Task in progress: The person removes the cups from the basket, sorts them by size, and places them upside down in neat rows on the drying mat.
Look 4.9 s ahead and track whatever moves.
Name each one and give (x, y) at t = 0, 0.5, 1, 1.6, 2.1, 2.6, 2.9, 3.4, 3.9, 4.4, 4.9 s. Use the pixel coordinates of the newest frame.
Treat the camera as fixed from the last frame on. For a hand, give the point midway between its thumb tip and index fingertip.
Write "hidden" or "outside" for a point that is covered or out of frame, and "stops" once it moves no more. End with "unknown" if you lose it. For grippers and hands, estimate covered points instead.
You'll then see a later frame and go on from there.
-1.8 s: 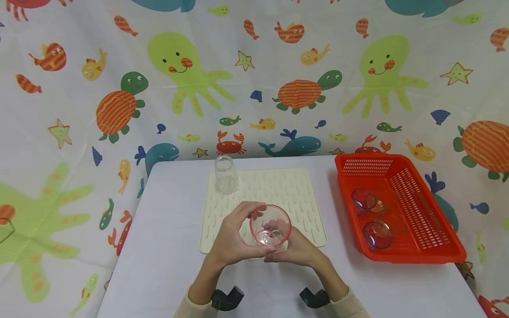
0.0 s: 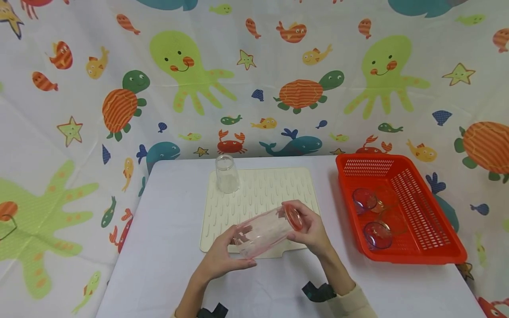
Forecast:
tall pink transparent cup: (267, 231) (268, 228) (270, 213) (268, 199) (266, 192) (265, 184) (263, 178) (260, 175) stops
left hand: (249, 247) (242, 242) (216, 235) (207, 239) (206, 240) unknown
right hand: (278, 219) (273, 215) (269, 202) (266, 188) (262, 180) (261, 172) (257, 167) (254, 165) stops

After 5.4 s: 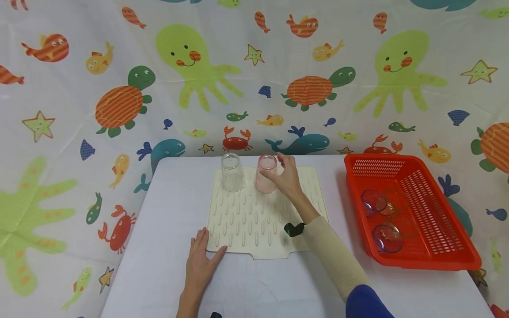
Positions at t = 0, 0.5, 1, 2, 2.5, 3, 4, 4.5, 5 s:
right hand: (264, 161) (269, 161) (274, 162) (282, 166) (289, 168) (304, 171) (351, 190) (365, 200) (372, 210)

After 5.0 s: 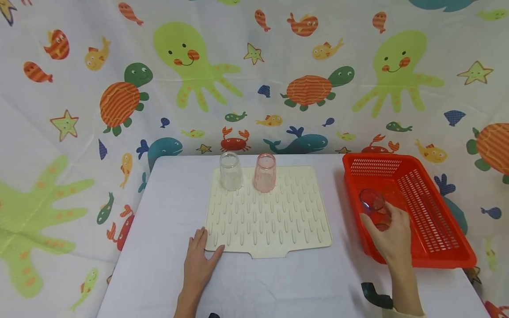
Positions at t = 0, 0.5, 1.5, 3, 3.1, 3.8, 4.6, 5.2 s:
small blue transparent cup: (382, 228) (382, 228) (383, 235) (384, 236) (384, 236) (393, 231) (398, 220) (375, 214)
right hand: (371, 210) (377, 220) (382, 232) (383, 241) (383, 241) (391, 232) (395, 222) (370, 215)

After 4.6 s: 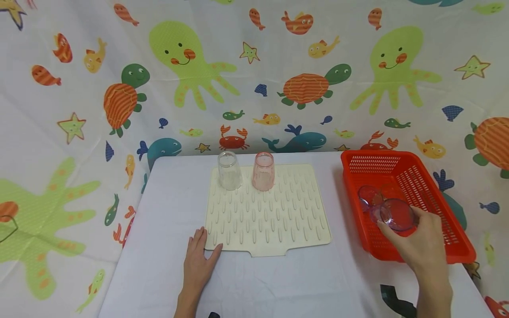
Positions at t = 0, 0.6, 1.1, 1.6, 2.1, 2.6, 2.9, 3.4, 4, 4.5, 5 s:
small blue transparent cup: (394, 216) (370, 210) (350, 211) (340, 212) (337, 213) (322, 215) (314, 214) (307, 216) (295, 222) (287, 228) (282, 232)
right hand: (392, 218) (367, 212) (349, 213) (339, 214) (335, 216) (320, 218) (311, 218) (302, 220) (291, 226) (282, 231) (276, 237)

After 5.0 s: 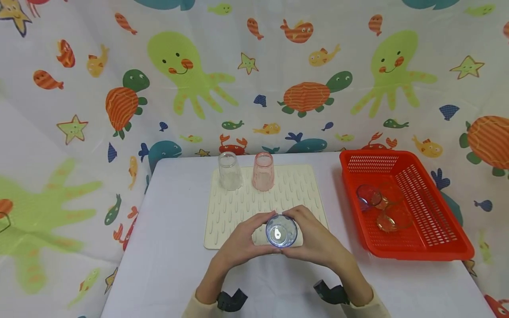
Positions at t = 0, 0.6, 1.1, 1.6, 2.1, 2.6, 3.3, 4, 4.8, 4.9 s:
small blue transparent cup: (282, 231) (279, 234) (276, 232) (274, 230) (271, 232) (271, 235) (267, 236) (269, 231) (266, 226) (265, 224)
left hand: (276, 232) (275, 237) (271, 233) (269, 232) (255, 234) (251, 236) (244, 241) (215, 245) (210, 243) (209, 243)
right hand: (276, 236) (273, 238) (269, 239) (264, 237) (274, 237) (274, 235) (270, 234) (268, 229) (265, 224) (263, 222)

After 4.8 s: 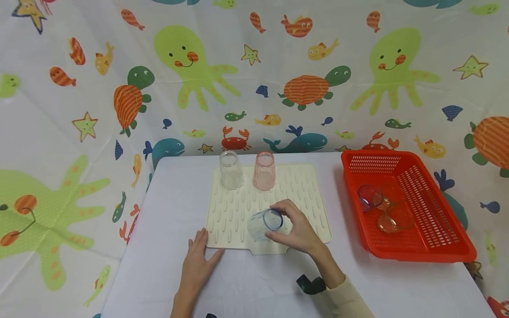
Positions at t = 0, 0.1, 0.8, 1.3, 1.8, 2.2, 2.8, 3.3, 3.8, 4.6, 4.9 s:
small blue transparent cup: (266, 224) (265, 222) (253, 209) (244, 201) (238, 197) (234, 197) stops
right hand: (265, 222) (263, 221) (249, 207) (239, 199) (231, 194) (227, 194) (224, 194) (224, 194) (226, 194) (234, 190) (237, 187)

